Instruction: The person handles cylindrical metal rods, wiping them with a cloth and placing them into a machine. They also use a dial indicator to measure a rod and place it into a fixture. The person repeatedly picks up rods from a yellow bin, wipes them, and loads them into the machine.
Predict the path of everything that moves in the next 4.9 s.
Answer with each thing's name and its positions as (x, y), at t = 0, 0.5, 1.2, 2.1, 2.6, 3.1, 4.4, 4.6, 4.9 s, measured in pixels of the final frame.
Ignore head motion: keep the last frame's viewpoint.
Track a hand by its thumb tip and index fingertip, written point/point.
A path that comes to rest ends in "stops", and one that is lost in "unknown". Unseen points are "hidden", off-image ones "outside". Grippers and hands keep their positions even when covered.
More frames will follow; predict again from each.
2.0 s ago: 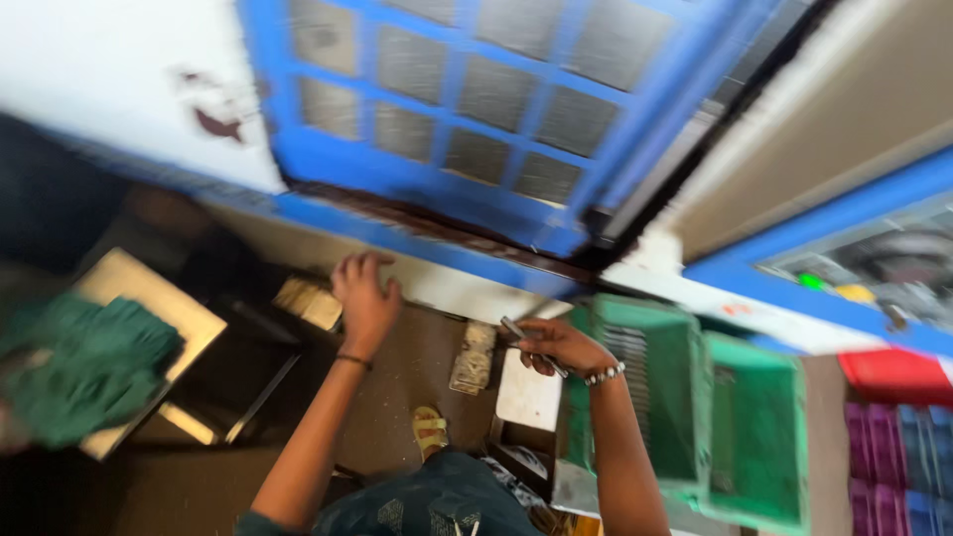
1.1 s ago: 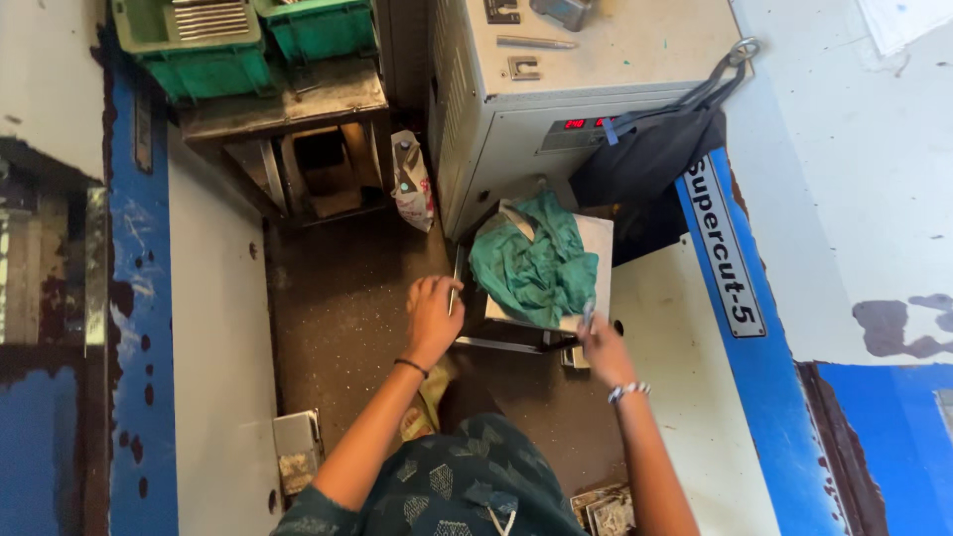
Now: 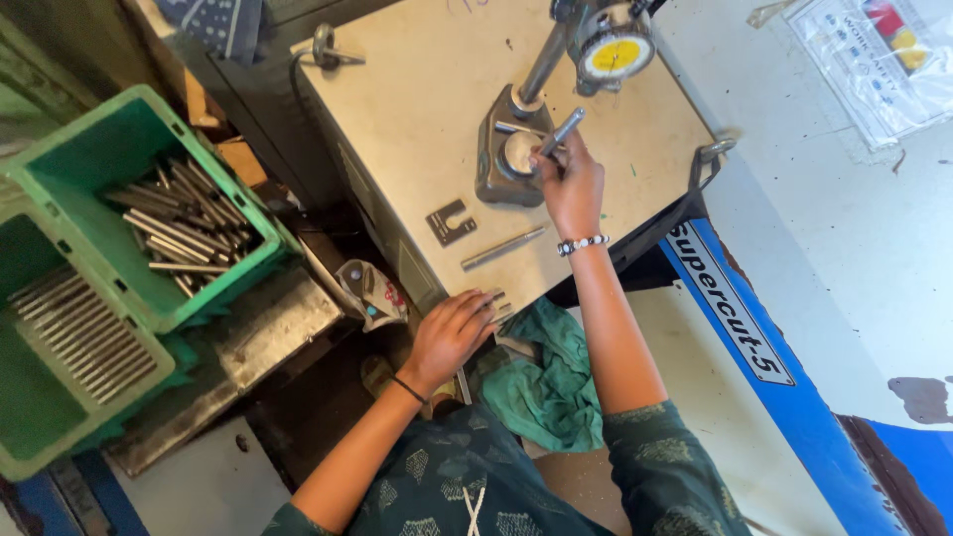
shiny machined steel rod: (557, 138) (550, 126) (551, 140) (526, 276) (618, 274) (566, 276) (522, 275) (582, 279) (670, 285)
small silver snap gauge: (497, 307) (497, 307) (480, 269) (517, 275) (454, 206) (444, 179) stops
larger dark snap gauge: (451, 222) (451, 222) (451, 222) (451, 222) (451, 222) (450, 261) (503, 266) (513, 277) (491, 211)
left hand: (495, 326)/(492, 307) (496, 330)/(498, 313) (484, 276)/(487, 259) (502, 287)/(523, 261) (440, 215)/(455, 192) (427, 296)/(450, 247) (487, 283)/(497, 263) (486, 287)/(496, 269) (474, 231)/(490, 205)
right hand: (537, 153)/(551, 136) (528, 146)/(547, 123) (526, 169)/(546, 150) (543, 291)/(523, 307) (637, 268)/(619, 265) (582, 270)/(560, 268) (538, 295)/(525, 310) (631, 288)/(625, 312) (681, 296)/(658, 304)

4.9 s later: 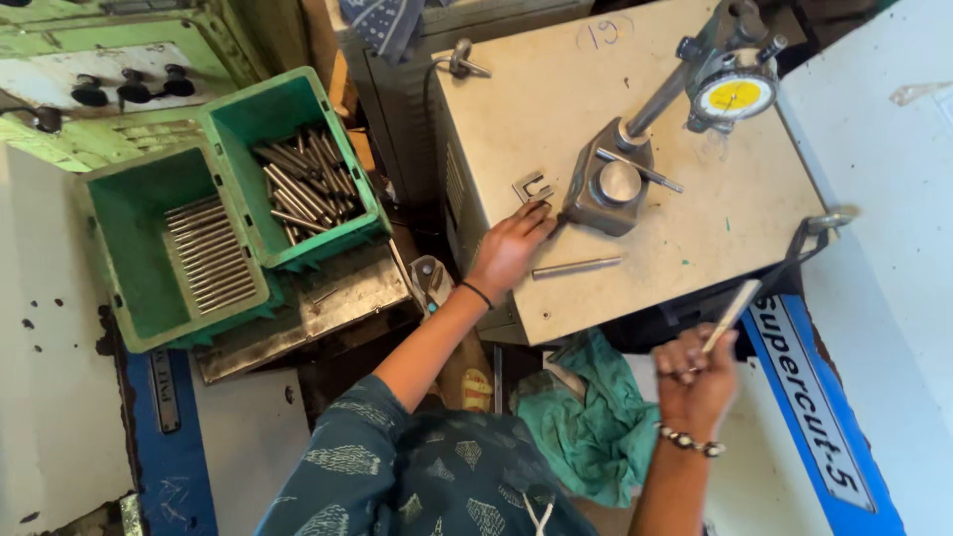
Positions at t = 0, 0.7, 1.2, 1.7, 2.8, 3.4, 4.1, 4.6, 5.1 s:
shiny machined steel rod: (725, 323) (676, 328) (608, 275) (569, 277) (572, 528) outside outside outside hidden
larger dark snap gauge: (552, 223) (517, 215) (517, 215) (517, 215) (517, 215) hidden hidden hidden hidden
stepped steel rod: (576, 266) (579, 257) (521, 193) (449, 78) hidden hidden hidden hidden hidden
left hand: (534, 240)/(553, 217) (560, 267)/(563, 249) (520, 215)/(527, 191) (457, 113)/(454, 105) (571, 463)/(586, 466) outside outside outside outside
right hand: (737, 337)/(710, 341) (680, 335)/(658, 341) (612, 287)/(592, 294) (573, 288)/(552, 293) outside outside outside outside outside

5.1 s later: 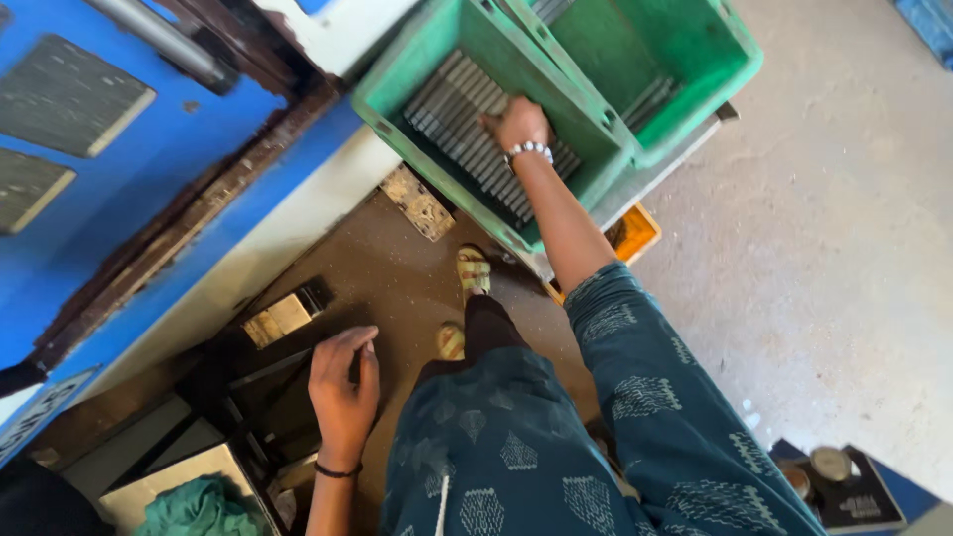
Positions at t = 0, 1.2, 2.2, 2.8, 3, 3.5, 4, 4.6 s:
grey wiping rag: (551, 227) (551, 227) (564, 233) (558, 240) (562, 238) (533, 232) (531, 222) (574, 226)
bunch of steel rods: hidden hidden hidden hidden hidden hidden (576, 220) (600, 241)
left hand: (366, 348)/(370, 331) (579, 255)/(576, 225) (579, 233)/(586, 221) (569, 260)/(578, 246) (560, 246)/(566, 234) (539, 241)/(524, 228) (538, 239)/(520, 222) (565, 223)/(572, 209)
right hand: (477, 114)/(506, 107) (624, 241)/(621, 240) (611, 245)/(608, 252) (591, 264)/(588, 268) (587, 261)/(581, 255) (578, 215)/(563, 210) (586, 220)/(587, 217) (603, 242)/(601, 247)

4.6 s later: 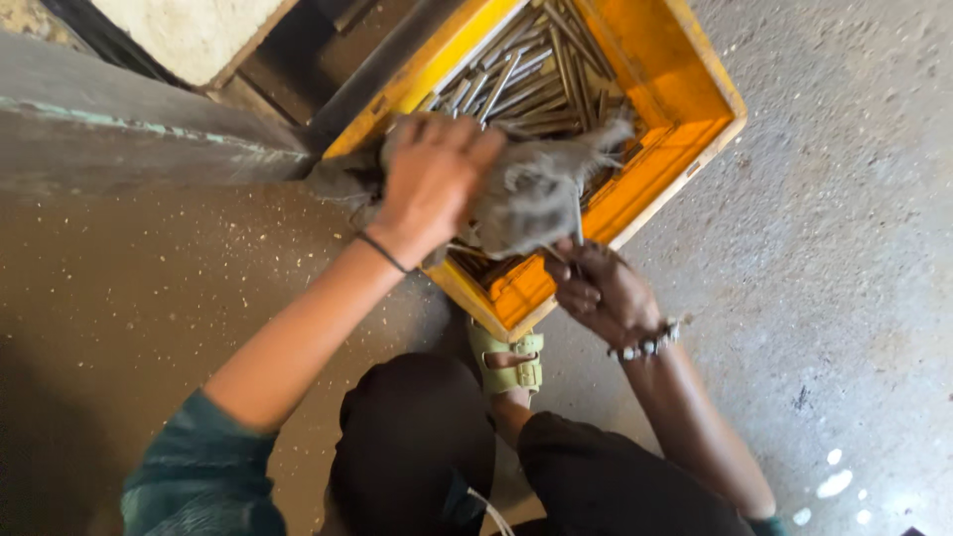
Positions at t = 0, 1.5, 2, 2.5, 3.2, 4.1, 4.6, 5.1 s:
grey wiping rag: (499, 191) (271, 268) (344, 206) (366, 194) (444, 189) (496, 252) (716, 507) hidden
bunch of steel rods: (570, 238) hidden hidden (499, 186) (603, 206) (605, 276) outside hidden
left hand: (471, 180)/(489, 135) (290, 301)/(245, 253) (353, 241)/(252, 168) (378, 235)/(305, 178) (453, 167)/(453, 153) (451, 239)/(487, 197) (659, 461)/(657, 368) unknown
right hand: (579, 243)/(573, 256) (476, 130)/(457, 112) (485, 155)/(473, 139) (502, 211)/(509, 210) (582, 225)/(573, 229) (582, 297)/(590, 325) outside/(876, 465) unknown

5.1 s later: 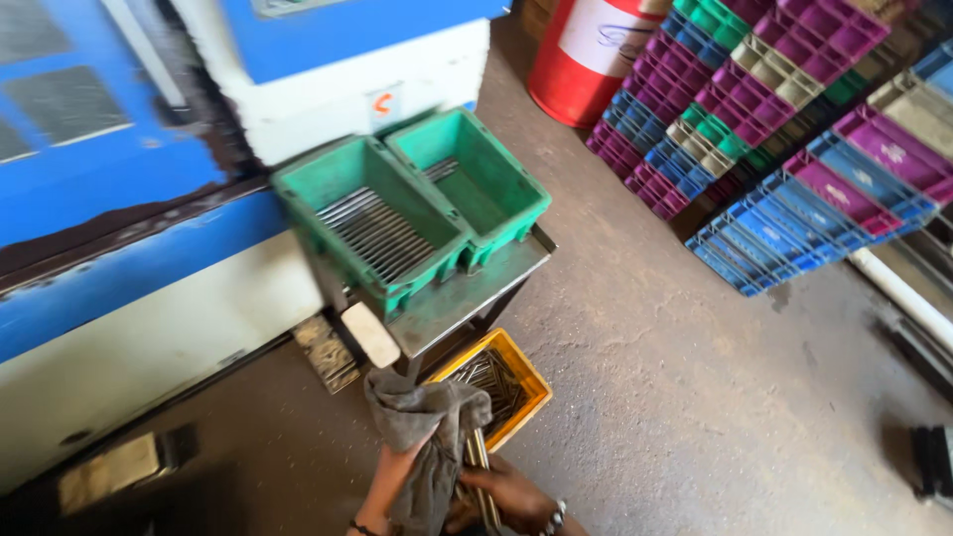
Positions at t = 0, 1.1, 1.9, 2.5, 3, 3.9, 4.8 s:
grey wiping rag: (427, 435) (210, 387) (26, 375) (116, 312) (42, 443) outside outside
bunch of steel rods: (479, 472) (256, 389) (101, 395) (218, 246) (160, 311) (25, 446) outside
left hand: (429, 429)/(427, 413) (219, 383)/(217, 359) (70, 341)/(90, 327) (157, 364)/(147, 314) (42, 456)/(1, 429) outside outside
right hand: (466, 469)/(460, 468) (222, 395)/(224, 388) (63, 430)/(127, 342) (190, 302)/(178, 294) (150, 299)/(136, 297) (21, 476)/(5, 486) outside

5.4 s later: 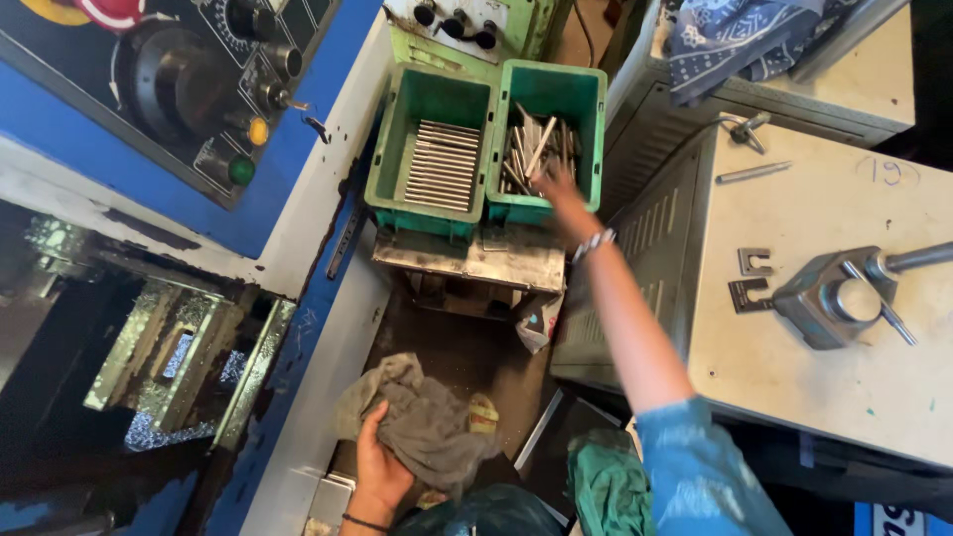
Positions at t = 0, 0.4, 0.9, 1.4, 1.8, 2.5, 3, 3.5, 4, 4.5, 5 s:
grey wiping rag: (417, 424) (486, 439) outside outside outside outside outside outside outside outside outside
left hand: (383, 403)/(412, 389) (484, 439)/(515, 433) outside outside outside outside outside outside outside outside outside
right hand: (531, 182)/(546, 167) (467, 496)/(490, 433) outside outside outside outside outside outside outside outside outside

